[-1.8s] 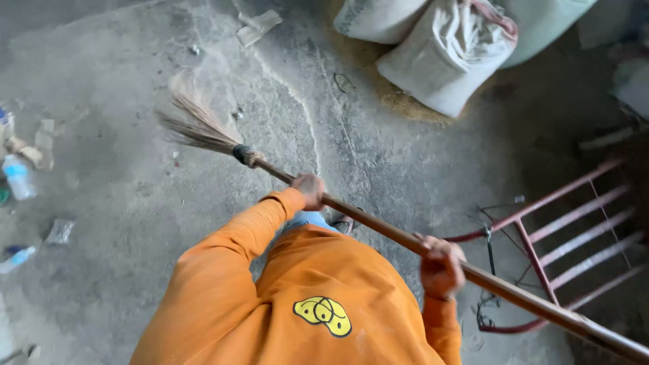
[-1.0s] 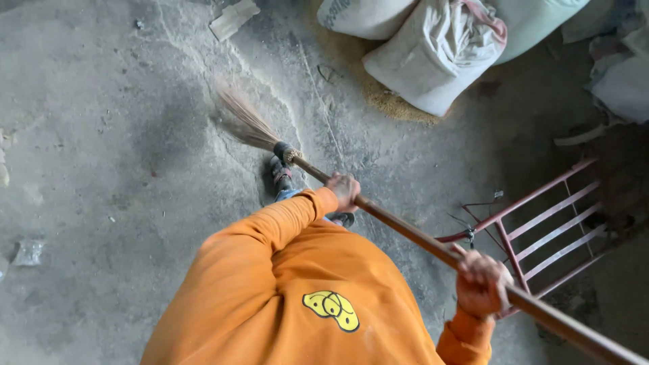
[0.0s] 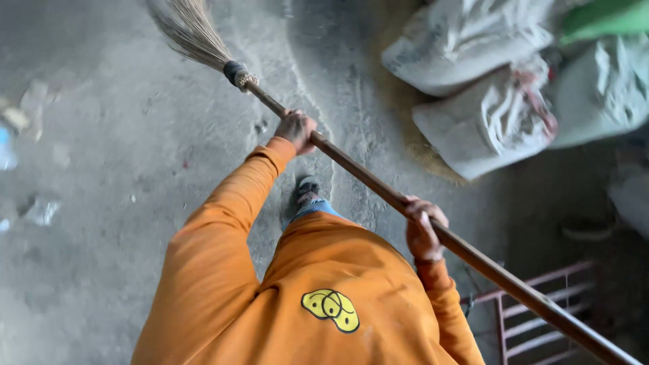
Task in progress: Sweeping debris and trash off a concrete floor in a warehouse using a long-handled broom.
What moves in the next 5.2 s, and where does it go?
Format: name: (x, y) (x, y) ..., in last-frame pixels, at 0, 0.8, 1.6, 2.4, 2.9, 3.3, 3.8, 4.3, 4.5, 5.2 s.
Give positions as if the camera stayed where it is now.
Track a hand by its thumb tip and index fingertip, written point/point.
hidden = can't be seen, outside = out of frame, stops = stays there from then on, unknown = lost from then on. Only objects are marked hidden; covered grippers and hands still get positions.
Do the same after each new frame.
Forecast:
long-handled broom: (350, 167) (337, 193) (385, 236) (356, 236) (263, 323) (250, 263) (188, 331) (163, 232) (99, 241) (17, 346)
left hand: (319, 136)/(310, 137) (330, 197)/(326, 201) (341, 230)/(341, 241) (321, 200)/(321, 211) (262, 305)/(260, 309) (264, 217)/(266, 223) (195, 300)/(192, 307) (196, 205)/(194, 211) (161, 194)/(157, 198) (100, 299)/(96, 304)
right hand: (421, 213)/(415, 214) (372, 172)/(386, 177) (487, 219)/(478, 208) (487, 309)/(475, 280) outside outside outside (68, 319)/(90, 310) outside outside

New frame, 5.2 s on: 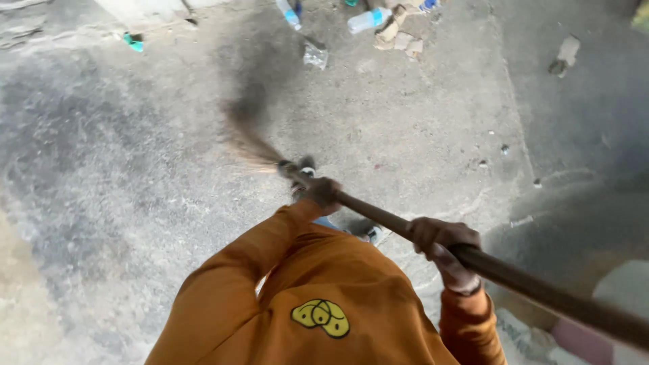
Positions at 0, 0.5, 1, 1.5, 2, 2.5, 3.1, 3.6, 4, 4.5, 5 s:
long-handled broom: (370, 212) (343, 227) (237, 228) (113, 194) (64, 87) (55, 99) (117, 95) (120, 93) (215, 127) (232, 106) (337, 69)
crumpled green wrapper: (133, 42) (133, 42) (133, 42) (133, 42) (133, 42) outside outside outside (495, 84) stops
left hand: (340, 203)/(335, 199) (352, 208)/(345, 207) (242, 196)/(235, 195) (172, 175)/(166, 171) (106, 96)/(101, 95) (130, 117)/(126, 115) (166, 109)/(162, 109) (143, 100)/(135, 95) (244, 131)/(239, 129) (250, 99)/(243, 99) (330, 90)/(326, 86)
right hand: (437, 252)/(437, 261) outside/(378, 361) (197, 299)/(218, 298) outside/(41, 333) outside outside outside/(3, 86) (123, 78)/(116, 103) (132, 133)/(147, 154) (190, 132)/(216, 154) (338, 15)/(334, 33)

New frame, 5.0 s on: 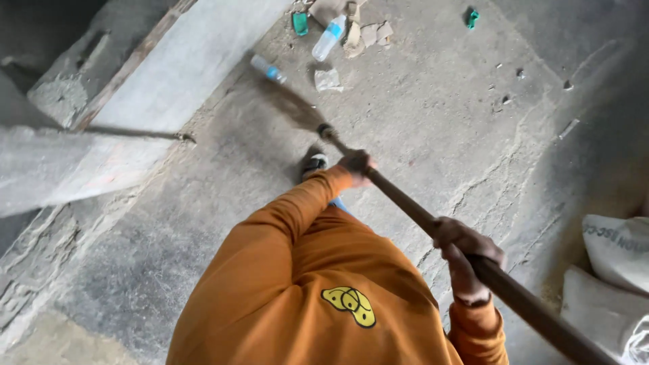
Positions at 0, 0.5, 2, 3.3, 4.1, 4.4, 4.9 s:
long-handled broom: (401, 199) (464, 181) (484, 167) (489, 11) outside outside outside
crumpled clear plastic: (328, 80) (505, 26) (491, 56) stops
flattened cardboard with blue print: (330, 8) (330, 8) (330, 8) (330, 8) (330, 8) (330, 8) outside
crumpled brown cardboard scrap: (355, 35) outside (556, 2) stops
left hand: (373, 177)/(368, 176) (459, 171)/(450, 171) (416, 160)/(412, 158) (442, 42)/(436, 44) (428, 34)/(421, 38) outside (609, 6)/(604, 1)
right hand: (446, 248)/(446, 257) (592, 272)/(611, 275) (620, 198)/(611, 205) outside outside outside outside

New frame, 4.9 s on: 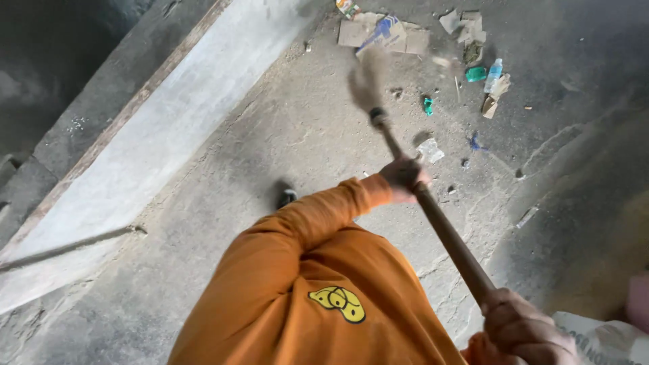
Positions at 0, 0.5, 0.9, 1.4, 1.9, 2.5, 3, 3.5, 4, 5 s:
long-handled broom: (428, 207) (363, 148) (404, 76) (442, 84) (493, 122) (470, 131) (537, 65) (439, 27) outside outside
flattened cardboard with blue print: (383, 34) (379, 27) (379, 27) outside (617, 11) outside stops
small orange and white juice carton: (347, 6) (347, 6) (347, 6) (347, 6) (347, 6) (347, 6) outside outside outside outside
left hand: (421, 197)/(416, 192) (333, 152)/(326, 156) (383, 85)/(377, 86) (448, 104)/(430, 108) (456, 139)/(451, 139) (410, 133)/(408, 128) (491, 93)/(487, 90) (393, 48)/(392, 48) (467, 21)/(467, 12) outside
right hand: (489, 335)/(506, 347) (433, 134)/(438, 145) (455, 65)/(451, 78) (569, 92)/(553, 122) (590, 105)/(592, 123) (622, 135)/(610, 149) outside (513, 2)/(512, 7) outside outside

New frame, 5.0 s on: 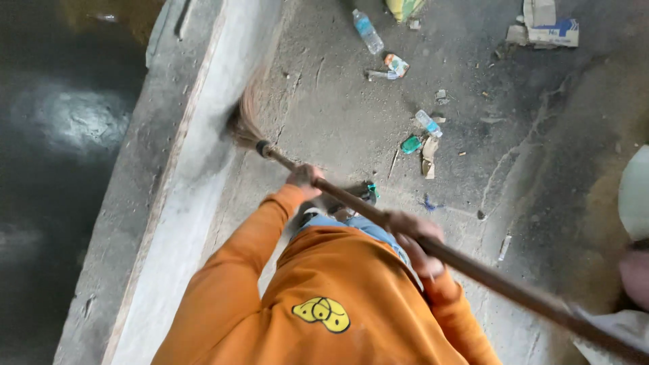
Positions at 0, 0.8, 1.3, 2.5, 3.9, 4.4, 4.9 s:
long-handled broom: (350, 201) (411, 171) (476, 139) outside (478, 76) (415, 120) (294, 125)
small plastic bottle with blue label: (428, 124) (428, 124) (428, 124) (428, 124) (428, 124) outside (520, 24)
green plastic container: (411, 145) (411, 145) (411, 145) (411, 145) (411, 145) (484, 22) (492, 66)
small orange and white juice carton: (396, 66) (396, 66) outside (529, 99) stops
left hand: (327, 186)/(324, 187) (365, 163)/(362, 162) (449, 149)/(445, 145) (384, 43)/(380, 40) (439, 105)/(435, 97) (392, 135)/(397, 135) (283, 144)/(282, 142)
right hand: (405, 245)/(411, 248) (502, 199)/(506, 207) (601, 199)/(598, 220) outside (572, 18)/(550, 54) unknown

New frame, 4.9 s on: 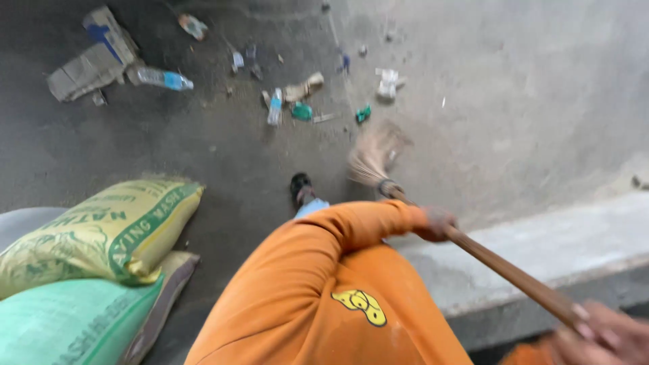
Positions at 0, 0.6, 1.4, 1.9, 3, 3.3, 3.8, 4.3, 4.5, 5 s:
long-handled broom: (467, 243) (421, 251) (472, 285) (476, 260) (430, 152) (544, 140) (644, 124) (566, 81) (631, 57) outside
small plastic bottle with blue label: (275, 106) (235, 83) hidden hidden hidden hidden hidden hidden hidden hidden
left hand: (447, 236)/(443, 238) (377, 225)/(372, 224) (424, 250)/(420, 246) (438, 238)/(436, 236) (363, 149)/(360, 146) (494, 137)/(492, 135) (574, 128)/(573, 123) (489, 93)/(480, 96) (551, 68)/(542, 71) (534, 28)/(536, 22)
right hand: (621, 300)/(614, 308) (583, 330)/(543, 323) (567, 344)/(557, 349) (610, 352)/outside (534, 150)/(524, 163) outside outside outside outside outside

